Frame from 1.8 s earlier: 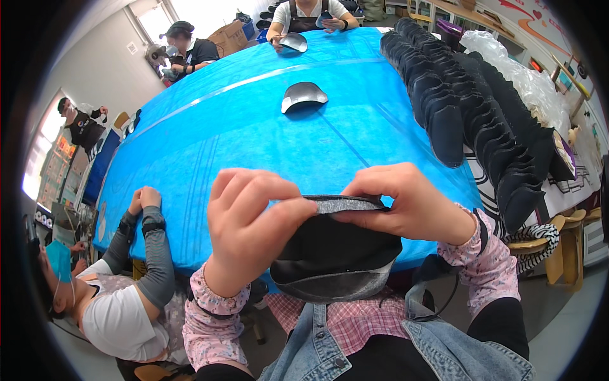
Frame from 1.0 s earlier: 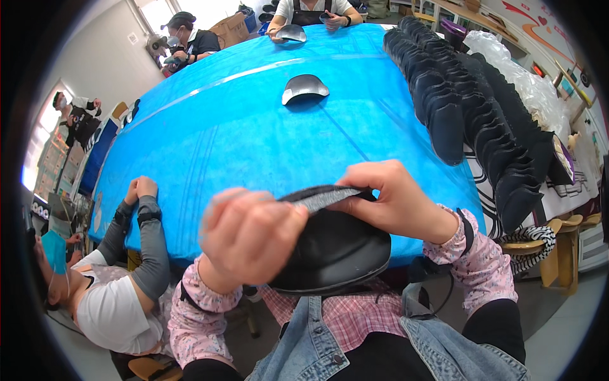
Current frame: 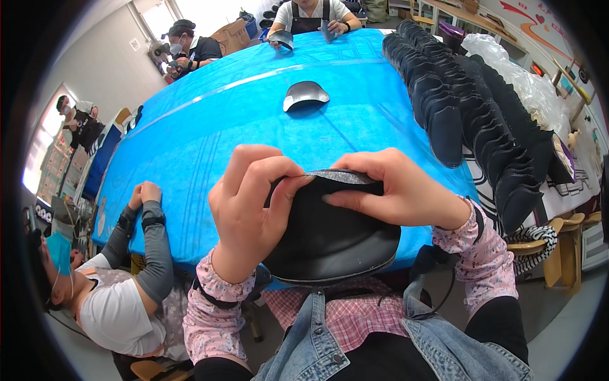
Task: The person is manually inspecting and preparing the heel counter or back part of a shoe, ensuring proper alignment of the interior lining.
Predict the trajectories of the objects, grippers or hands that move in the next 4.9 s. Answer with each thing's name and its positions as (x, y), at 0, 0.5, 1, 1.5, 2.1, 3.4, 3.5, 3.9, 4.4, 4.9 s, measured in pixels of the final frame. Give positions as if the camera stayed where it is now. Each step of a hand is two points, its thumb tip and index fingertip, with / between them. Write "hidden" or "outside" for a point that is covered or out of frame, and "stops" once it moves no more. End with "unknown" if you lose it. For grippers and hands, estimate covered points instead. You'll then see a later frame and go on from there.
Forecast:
black leather shoe piece with gray lining: (331, 229) (320, 234) (329, 237) (335, 232) (340, 236) (324, 190) (326, 188) (320, 190) (325, 178) (318, 180)
left hand: (302, 172)/(291, 165) (311, 194)/(300, 173) (311, 192)/(308, 190) (293, 199)/(279, 205) (327, 207)/(316, 199) (287, 170)/(283, 162) (289, 173)/(285, 169) (284, 194)/(279, 188) (307, 178)/(316, 171) (297, 174)/(284, 128)
right hand: (335, 199)/(332, 185) (340, 195)/(330, 189) (341, 193)/(335, 189) (350, 178)/(361, 195) (355, 201)/(357, 197) (339, 176)/(330, 164) (339, 174)/(329, 163) (336, 172)/(326, 159) (329, 163)/(322, 149) (342, 157)/(333, 143)

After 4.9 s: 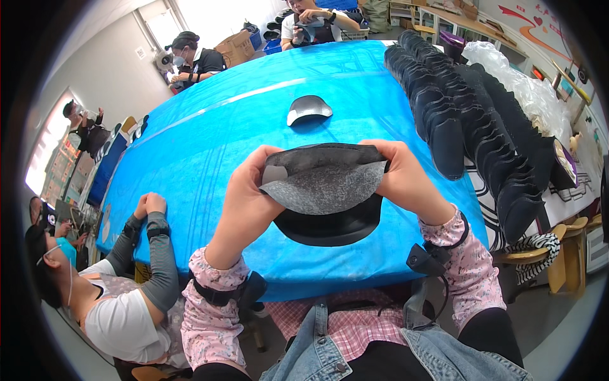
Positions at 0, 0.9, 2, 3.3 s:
black leather shoe piece with gray lining: (325, 194) (369, 293) (363, 290) (341, 264)
left hand: (306, 189)/(292, 144) (326, 279)/(357, 260) (350, 256)/(367, 240) (329, 217)/(324, 226)
right hand: (349, 172)/(340, 158) (404, 254)/(386, 247) (393, 246)/(386, 237) (356, 222)/(356, 222)

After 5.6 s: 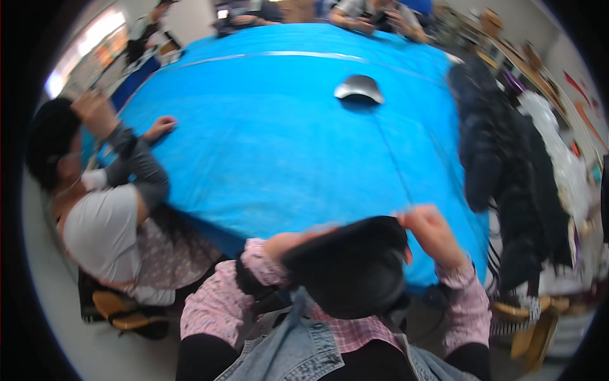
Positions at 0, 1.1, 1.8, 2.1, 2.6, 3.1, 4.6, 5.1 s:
black leather shoe piece with gray lining: (350, 267) (346, 254) (352, 198) (349, 206) (316, 190) (335, 215) (352, 244) (348, 244)
left hand: (328, 232)/(358, 226) (353, 228)/(370, 204) (301, 183)/(353, 165) (319, 193)/(363, 181) (285, 199)/(310, 185) (318, 197)/(343, 178) (334, 289)/(379, 214) (331, 290)/(378, 214)
right hand: (408, 207)/(405, 231) (383, 223)/(394, 228) (333, 266)/(362, 198) (319, 273)/(364, 176) (308, 304)/(323, 229) (403, 175)/(402, 176) (398, 231)/(397, 216) (392, 230)/(400, 219)

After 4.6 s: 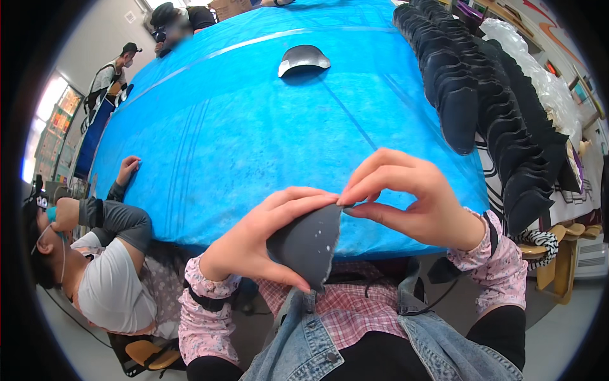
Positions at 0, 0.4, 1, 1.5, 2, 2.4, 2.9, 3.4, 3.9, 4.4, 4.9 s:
black leather shoe piece with gray lining: (308, 244) (306, 243) (306, 201) (320, 212) (328, 222) (319, 213) (337, 198) (337, 214) stops
left hand: (309, 293)/(332, 197) (307, 294)/(332, 197) (316, 228)/(313, 175) (310, 213)/(316, 188) (325, 217)/(311, 217) (305, 181)/(308, 194) (312, 171)/(315, 147) (316, 181)/(320, 168) (318, 181)/(324, 156) (319, 183)/(319, 164) (316, 184)/(308, 175)
right hand: (358, 213)/(347, 198) (354, 210)/(356, 197) (346, 213)/(347, 194) (354, 215)/(342, 204) (346, 230)/(348, 218) (342, 209)/(344, 171) (354, 180)/(346, 157) (353, 188)/(344, 172) (351, 191)/(342, 175) (350, 194)/(340, 177) (354, 201)/(343, 177)

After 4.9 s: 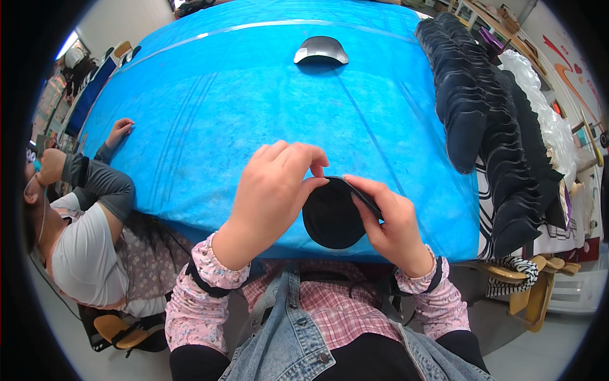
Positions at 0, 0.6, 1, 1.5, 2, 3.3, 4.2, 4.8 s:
black leather shoe piece with gray lining: (336, 211) (341, 209) (334, 208) (338, 199) (339, 199) (374, 212) (382, 204) (382, 213)
left hand: (322, 176)/(318, 165) (325, 184)/(322, 191) (324, 168)/(316, 162) (330, 163)/(325, 154) (334, 165)/(328, 159) (366, 190)/(365, 190) (374, 187)/(378, 182) (355, 191)/(352, 193)
right hand: (357, 200)/(352, 174) (353, 188)/(356, 165) (352, 184)/(353, 163) (355, 178)/(358, 161) (353, 176)/(356, 162) (373, 176)/(383, 193) (381, 162)/(394, 171) (365, 171)/(375, 173)

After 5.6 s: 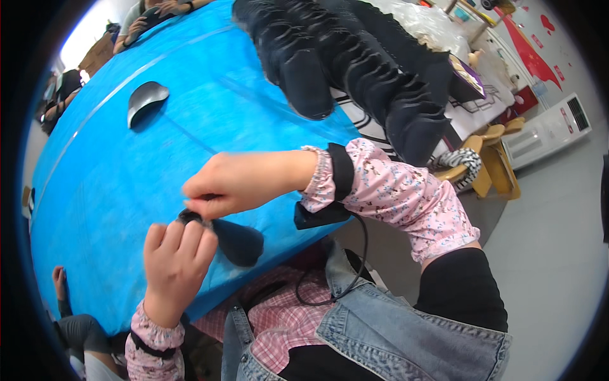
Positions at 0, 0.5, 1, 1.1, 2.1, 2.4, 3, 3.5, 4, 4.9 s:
black leather shoe piece with gray lining: (228, 238) (246, 224) (233, 245) (222, 237) (234, 244) (234, 205) (236, 234) (213, 227) (216, 215) (211, 255)
left hand: (208, 231)/(207, 239) (226, 214)/(210, 229) (185, 206)/(178, 220) (180, 205)/(170, 219) (208, 252)/(200, 259) (198, 264)/(176, 250) (200, 218)/(201, 209) (206, 234)/(206, 238) (198, 209)/(199, 204) (179, 214)/(160, 216)
right hand: (197, 214)/(215, 200) (208, 198)/(227, 208) (205, 207)/(228, 220) (192, 201)/(217, 224) (222, 230)/(253, 230) (235, 167)/(269, 181) (188, 192)/(231, 212) (204, 212)/(237, 223) (205, 183)/(220, 196) (222, 222)/(205, 198)

